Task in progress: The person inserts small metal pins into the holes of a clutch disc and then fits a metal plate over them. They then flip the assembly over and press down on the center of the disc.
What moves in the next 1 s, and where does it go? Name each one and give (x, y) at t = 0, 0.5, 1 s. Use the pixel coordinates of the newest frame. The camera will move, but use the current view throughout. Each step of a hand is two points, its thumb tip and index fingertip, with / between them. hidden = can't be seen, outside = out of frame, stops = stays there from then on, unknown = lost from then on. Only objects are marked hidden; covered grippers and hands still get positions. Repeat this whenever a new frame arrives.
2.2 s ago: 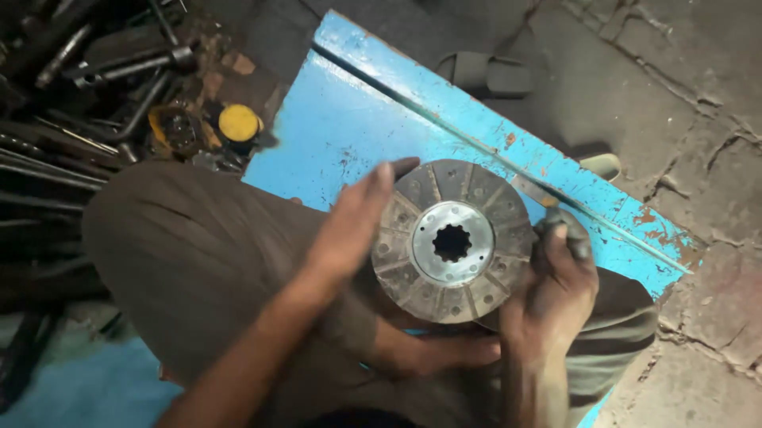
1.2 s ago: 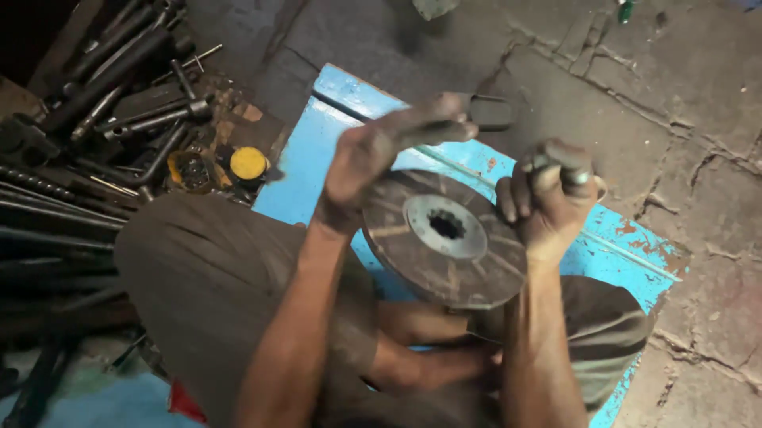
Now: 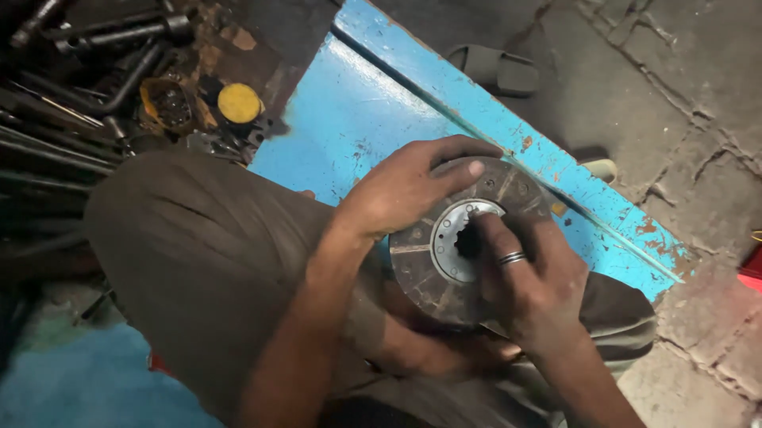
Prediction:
right hand: (486, 251)/(478, 220) (476, 281)/(469, 222) (468, 280)/(460, 230)

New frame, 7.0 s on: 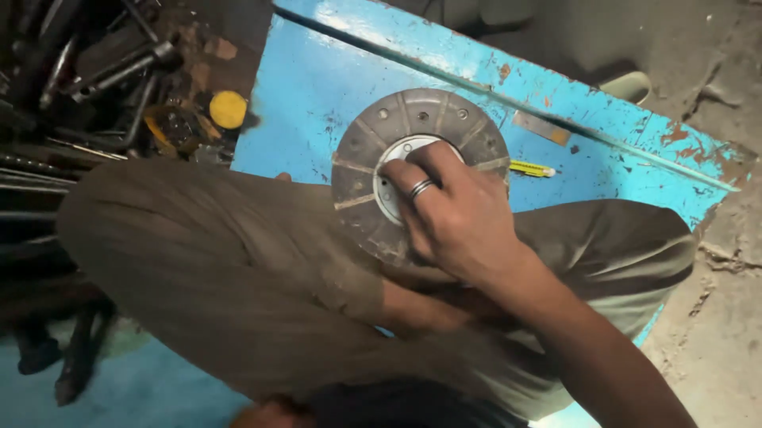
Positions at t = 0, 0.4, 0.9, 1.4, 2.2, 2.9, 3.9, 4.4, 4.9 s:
round clutch disc with silver splined hub: (419, 178) (409, 188) (402, 180) (401, 183) (410, 173) (408, 174) (408, 177) (392, 159) (386, 163)
right hand: (404, 198)/(387, 167) (415, 191)/(396, 165) (405, 202)/(370, 167) (409, 214)/(374, 162) (414, 207)/(384, 162) (410, 204)/(378, 161) (417, 227)/(382, 189) (411, 188)/(389, 145) (415, 194)/(393, 153)

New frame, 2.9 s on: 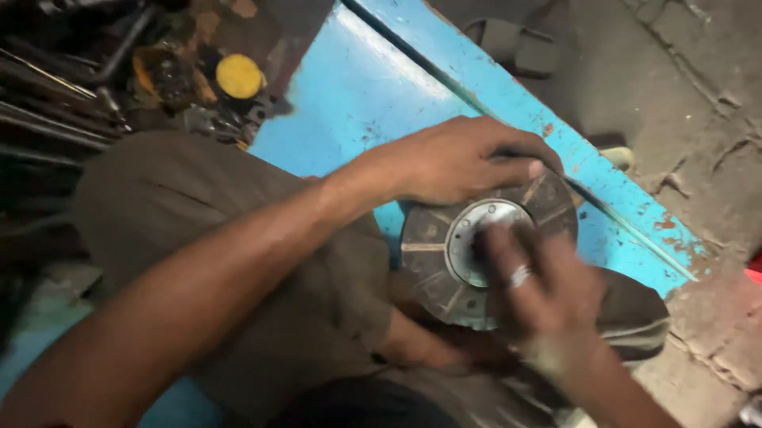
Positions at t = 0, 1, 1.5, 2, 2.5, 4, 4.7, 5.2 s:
round clutch disc with silver splined hub: (489, 243) (493, 248) (505, 242) (499, 244) (496, 242) (493, 249) stops
left hand: (536, 178)/(551, 172) (539, 179)/(557, 170) (455, 183)/(470, 149) (437, 198)/(457, 163) (433, 196)/(454, 162) (435, 195)/(457, 162) (438, 197)/(459, 164) (440, 198)/(462, 165)
right hand: (490, 276)/(482, 236) (489, 297)/(470, 258) (498, 262)/(497, 222) (495, 266)/(494, 227) (486, 289)/(490, 227) (488, 273)/(483, 218) (480, 277)/(484, 224) (495, 275)/(490, 233)

